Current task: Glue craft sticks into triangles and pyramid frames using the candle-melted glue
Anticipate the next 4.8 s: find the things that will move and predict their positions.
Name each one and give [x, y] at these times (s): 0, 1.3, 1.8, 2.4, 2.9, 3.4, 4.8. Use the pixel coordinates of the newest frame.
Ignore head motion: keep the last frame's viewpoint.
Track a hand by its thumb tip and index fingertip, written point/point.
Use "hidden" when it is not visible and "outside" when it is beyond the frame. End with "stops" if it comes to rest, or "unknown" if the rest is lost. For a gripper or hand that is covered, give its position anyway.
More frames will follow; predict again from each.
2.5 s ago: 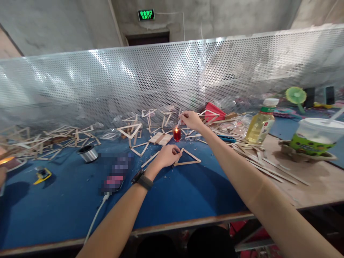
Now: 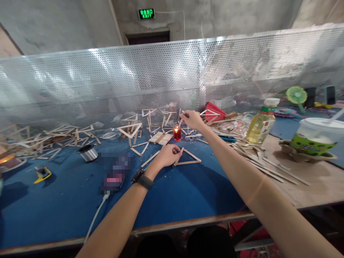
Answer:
wooden craft stick triangle: [186, 158] [186, 158] [186, 158] [186, 158] [186, 158] [186, 158] [198, 160]
translucent glue stick: [181, 122] [180, 121] [180, 121] [180, 122] [178, 121] [184, 109] [209, 157]
left hand: [182, 153]/[180, 154] [183, 153]/[180, 154] [183, 153]/[180, 154] [183, 153]/[180, 154] [183, 153]/[180, 154] [183, 153]/[181, 155] [201, 162]/[201, 160]
right hand: [181, 115]/[182, 121] [180, 115]/[180, 121] [181, 116]/[180, 120] [182, 116]/[179, 120] [179, 117]/[178, 121] [187, 105]/[185, 109] [208, 152]/[210, 153]

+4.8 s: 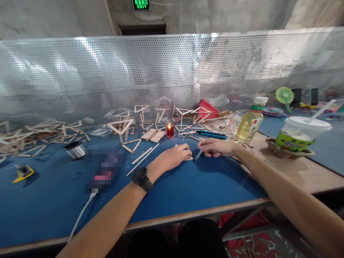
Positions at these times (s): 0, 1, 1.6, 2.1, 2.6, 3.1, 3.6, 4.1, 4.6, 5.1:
wooden craft stick triangle: [189, 158] [188, 159] [172, 166] [172, 165] [172, 165] [171, 168] stops
translucent glue stick: [199, 154] [198, 154] [192, 154] [190, 154] [189, 155] stops
left hand: [192, 159]/[192, 158] [188, 157]/[190, 158] [184, 156]/[182, 158] [183, 161]/[181, 160] [183, 161]/[180, 159] [183, 165]/[179, 161] stops
right hand: [198, 149]/[200, 150] [202, 151]/[200, 153] [194, 149]/[194, 154] [192, 149]/[192, 154] [191, 149]/[190, 154] [190, 156]/[191, 158] stops

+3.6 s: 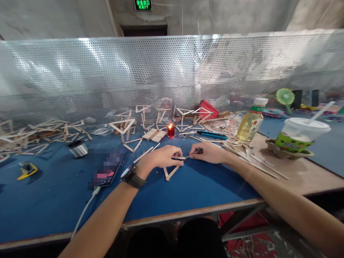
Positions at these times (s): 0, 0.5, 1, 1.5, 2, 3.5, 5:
wooden craft stick triangle: [172, 167] [172, 167] [172, 167] [172, 168] [172, 168] [166, 168] [172, 143]
translucent glue stick: [188, 156] [188, 156] [189, 156] [188, 156] [187, 148] [189, 146] hidden
left hand: [184, 164]/[180, 161] [184, 164]/[180, 161] [185, 164]/[180, 161] [184, 165]/[180, 161] [185, 164]/[180, 160] [182, 164]/[179, 163] [172, 136]/[171, 137]
right hand: [191, 157]/[191, 157] [191, 155]/[191, 155] [192, 156]/[191, 156] [191, 156]/[190, 156] [190, 148]/[192, 149] [192, 146]/[194, 149] [179, 138]/[177, 141]

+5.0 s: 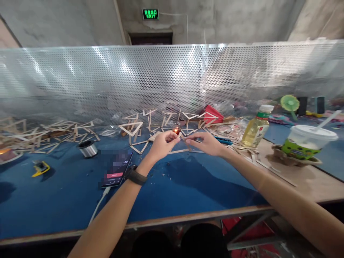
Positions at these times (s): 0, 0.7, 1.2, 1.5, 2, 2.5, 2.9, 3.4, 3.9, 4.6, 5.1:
wooden craft stick triangle: [180, 145] [185, 151] [187, 151] [187, 151] [188, 150] [187, 150] [188, 151] [187, 145] [187, 140] [189, 147] [189, 149]
left hand: [181, 139]/[180, 140] [185, 143]/[184, 145] [186, 143]/[184, 145] [185, 143]/[184, 145] [187, 143]/[187, 145] [186, 141]/[185, 143] [187, 142]/[186, 144] [184, 142]/[186, 142] [181, 141]/[186, 141] [184, 141]/[184, 142] [184, 143]/[184, 144]
right hand: [187, 142]/[185, 144] [189, 142]/[187, 145] [188, 142]/[187, 145] [187, 144]/[187, 144] [188, 141]/[188, 143] [187, 143]/[188, 144] [188, 141]/[189, 144] [189, 143]/[189, 140] [191, 142]/[188, 142] [200, 130]/[198, 130] [203, 127]/[198, 129]

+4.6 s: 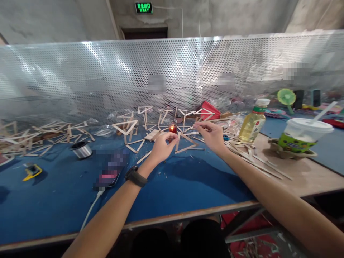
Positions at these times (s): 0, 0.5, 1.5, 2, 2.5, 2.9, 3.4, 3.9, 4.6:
wooden craft stick triangle: [184, 144] [184, 146] [182, 145] [177, 136] [181, 143] [182, 144] [183, 144] [182, 144] [179, 149]
left hand: [179, 138]/[179, 140] [179, 140]/[179, 142] [177, 137]/[178, 139] [170, 131]/[169, 130] [178, 135]/[178, 137] [181, 140]/[182, 140] [181, 141]/[183, 141] [181, 141]/[182, 141] [175, 141]/[174, 141]
right hand: [194, 126]/[193, 126] [198, 124]/[193, 126] [193, 131]/[191, 133] [188, 149]/[189, 154] [195, 127]/[192, 124] [184, 140]/[185, 138] [185, 140]/[185, 139] [186, 140]/[185, 138] [185, 144]/[189, 152]

